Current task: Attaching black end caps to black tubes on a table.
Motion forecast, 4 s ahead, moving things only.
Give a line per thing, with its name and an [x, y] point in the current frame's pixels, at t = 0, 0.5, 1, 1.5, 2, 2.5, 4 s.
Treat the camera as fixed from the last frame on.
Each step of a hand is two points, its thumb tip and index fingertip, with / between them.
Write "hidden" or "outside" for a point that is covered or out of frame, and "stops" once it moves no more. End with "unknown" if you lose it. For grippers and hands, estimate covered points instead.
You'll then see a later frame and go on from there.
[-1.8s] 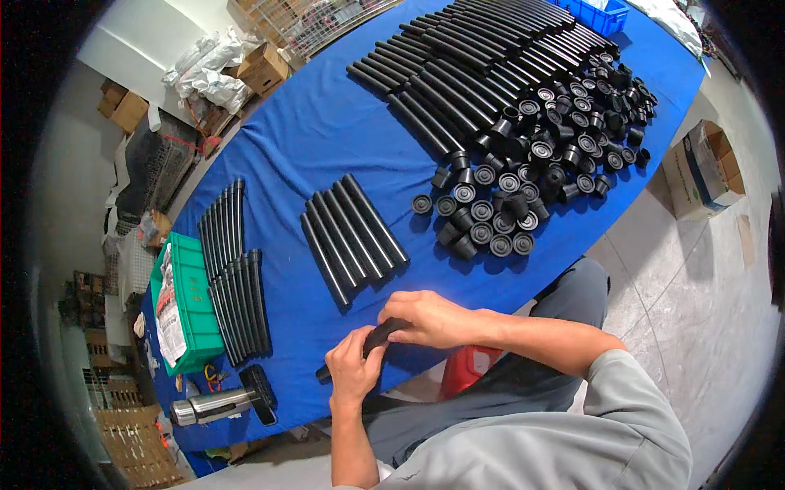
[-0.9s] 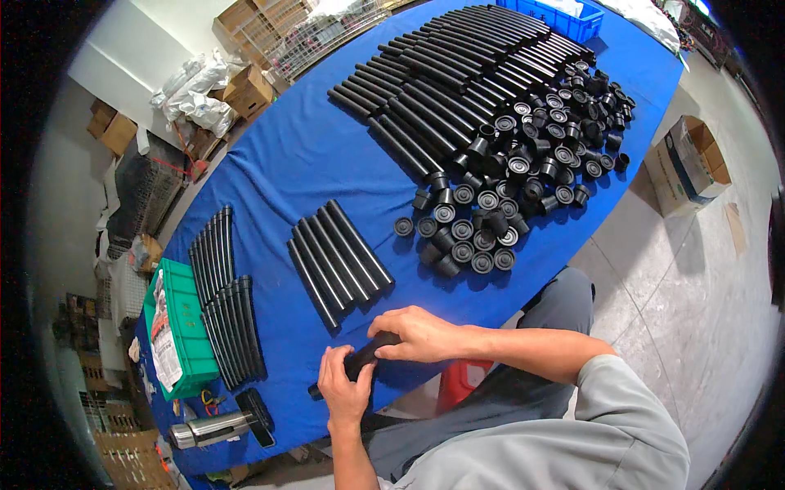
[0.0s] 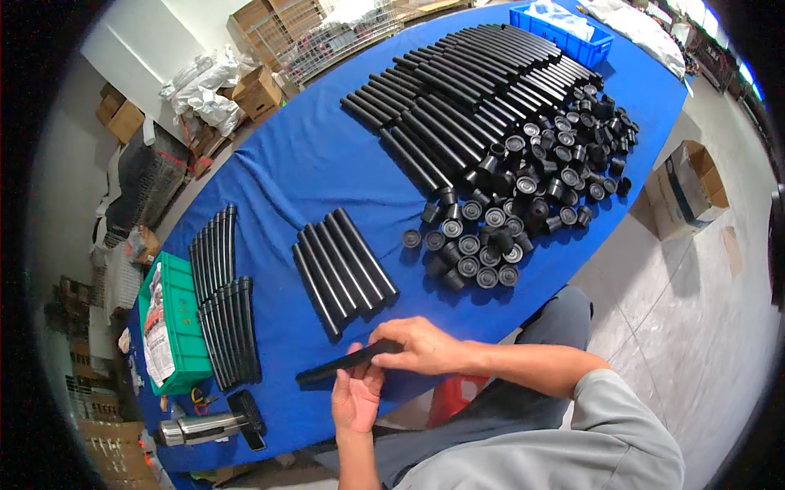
black tube with end cap: [350, 361] [334, 361] [333, 363] [342, 359] stops
left hand: [342, 368]/[353, 348] [326, 364]/[323, 351] [332, 366]/[329, 351] [338, 364]/[336, 348] [342, 363]/[340, 349] [328, 366]/[326, 349] [330, 369]/[329, 351]

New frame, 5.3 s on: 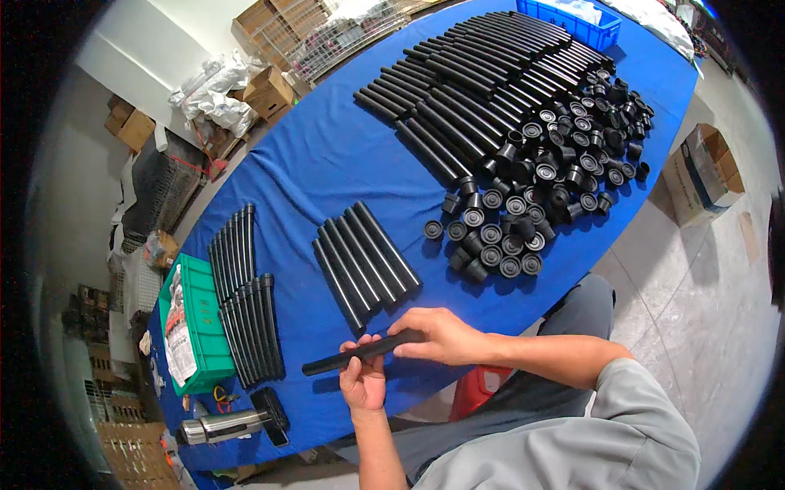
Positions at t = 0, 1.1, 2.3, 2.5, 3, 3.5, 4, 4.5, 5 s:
left hand: [351, 361]/[351, 342] [359, 358]/[360, 341] [373, 350]/[365, 336] [372, 352]/[365, 337] [368, 352]/[363, 337] [366, 355]/[364, 337] [363, 363]/[355, 343] [352, 360]/[350, 342] [358, 357]/[353, 341]
right hand: [404, 351]/[393, 331] [408, 350]/[401, 328] [422, 339]/[415, 323] [420, 340]/[410, 323] [419, 338]/[414, 320] [415, 340]/[410, 321] [405, 344]/[401, 329] [403, 350]/[397, 327] [401, 341]/[401, 319]

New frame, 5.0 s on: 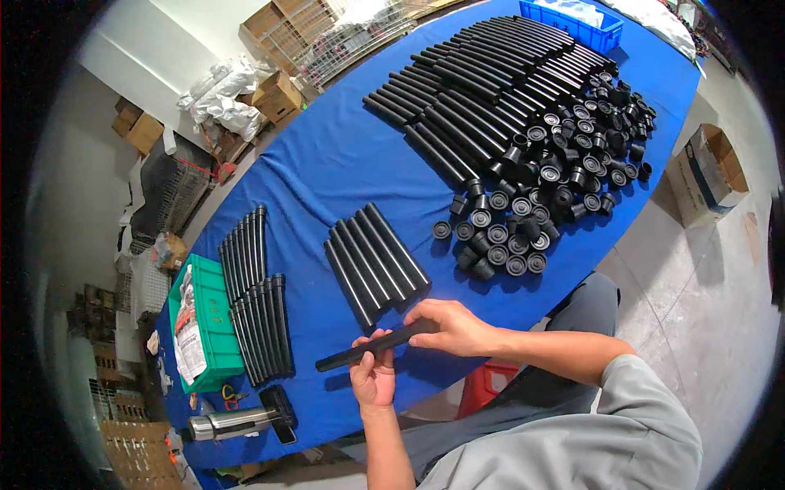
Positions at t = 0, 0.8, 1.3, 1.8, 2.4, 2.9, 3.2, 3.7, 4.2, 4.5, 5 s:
black tube with end cap: [374, 347] [375, 346] [376, 346] [372, 348] [372, 349] [372, 351] [374, 350] [372, 351] [391, 354] [391, 358] [265, 229]
left hand: [367, 355]/[362, 339] [366, 355]/[362, 338] [366, 353]/[369, 338] [362, 354]/[364, 339] [358, 357]/[358, 341] [357, 360]/[355, 343] [361, 359]/[359, 344] [352, 359]/[354, 345] [397, 369]/[386, 351] [394, 374]/[385, 355] [272, 234]/[258, 230]
right hand: [410, 338]/[410, 317] [413, 344]/[407, 319] [421, 345]/[411, 327] [413, 343]/[405, 323] [412, 352]/[402, 331] [413, 353]/[403, 327] [410, 352]/[403, 326] [410, 350]/[401, 329] [422, 335]/[419, 325] [422, 344]/[416, 322] [429, 381]/[414, 355]

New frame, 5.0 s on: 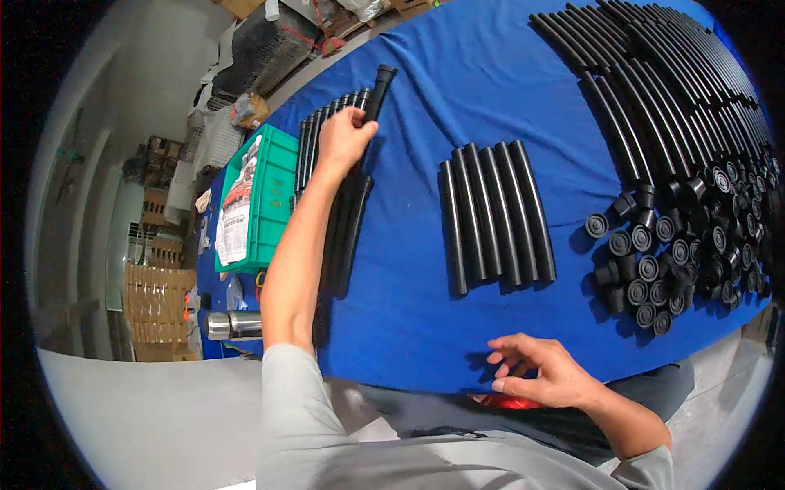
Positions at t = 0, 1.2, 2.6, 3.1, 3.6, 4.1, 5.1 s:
black tube with end cap: [370, 116] [358, 127] [369, 130] stops
black tube: [454, 228] [454, 228] [428, 232] [413, 324] [431, 331] [442, 348] [467, 383]
left hand: [377, 125]/[361, 115] [373, 123]/[354, 115] [427, 244]/[411, 212] [411, 328]/[411, 301] [420, 337]/[426, 310] [433, 349]/[441, 323] [441, 393]/[441, 369]
right hand: [497, 387]/[493, 345] [495, 385]/[490, 355] [586, 222]/[585, 212] [562, 301]/[562, 275] [563, 305]/[568, 271] [488, 360]/[486, 299] [493, 395]/[476, 359]

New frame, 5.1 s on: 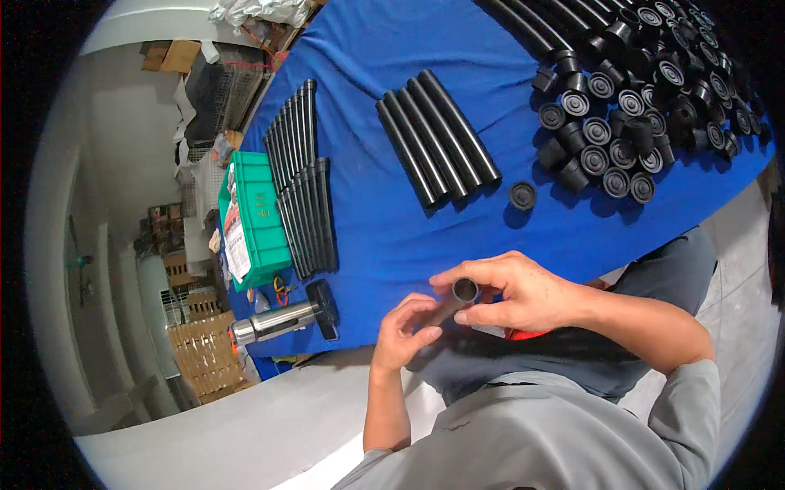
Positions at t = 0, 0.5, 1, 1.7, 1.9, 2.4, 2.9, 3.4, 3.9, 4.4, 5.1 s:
black tube: [444, 311] [444, 322] [374, 316] [442, 321] [452, 334] [454, 336] [446, 354] [379, 328] [416, 302] [458, 309] [408, 268]
left hand: [439, 331]/[435, 308] [436, 343]/[452, 326] [352, 329]/[363, 300] [454, 341]/[452, 293] [456, 354]/[462, 302] [450, 357]/[470, 330] [429, 341]/[448, 302] [387, 336]/[387, 299] [412, 323]/[433, 280] [449, 331]/[452, 301] [426, 265]/[425, 237]
right hand: [465, 315]/[437, 282] [460, 318]/[440, 286] [451, 308]/[429, 282] [468, 327]/[440, 280] [470, 344]/[441, 316] [467, 345]/[451, 320] [459, 324]/[443, 296] [450, 322]/[429, 294] [462, 314]/[458, 281] [468, 329]/[451, 295] [489, 251]/[485, 204]

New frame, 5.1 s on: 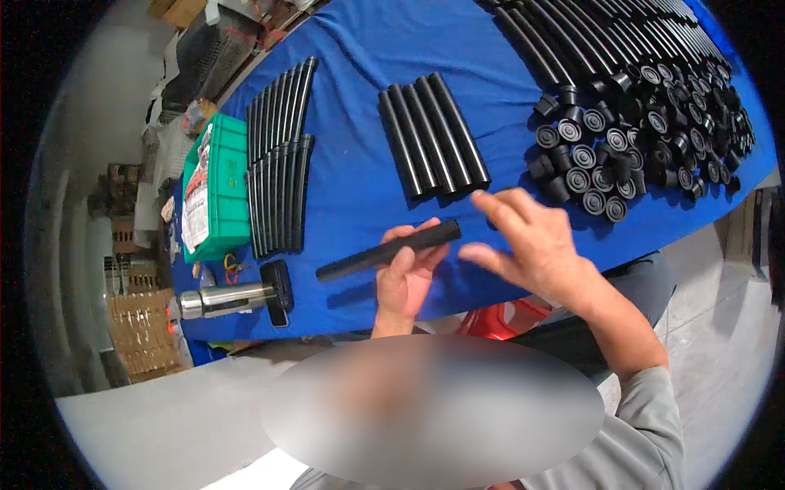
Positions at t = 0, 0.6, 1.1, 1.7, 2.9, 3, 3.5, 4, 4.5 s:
black tube: [389, 252] [387, 247] [392, 244] [391, 246] [401, 241] [394, 248] [411, 242] [414, 254] [413, 253]
black round end cap: [500, 205] [488, 209] [468, 221] [466, 225] [483, 230] hidden hidden hidden hidden
left hand: [404, 252]/[407, 226] [415, 245]/[409, 221] [419, 241]/[412, 220] [421, 242]/[413, 223] [418, 239]/[412, 221] [407, 246]/[406, 225] [421, 269]/[428, 269] [424, 258]/[423, 233] [429, 258]/[427, 232]
right hand: [474, 245]/[479, 200] [494, 219]/[493, 186] [473, 236]/[468, 207] [471, 236]/[467, 212] [461, 250]/[455, 203] [452, 258]/[445, 223] [455, 248]/[454, 224] [461, 257]/[458, 234] [465, 257]/[461, 234]

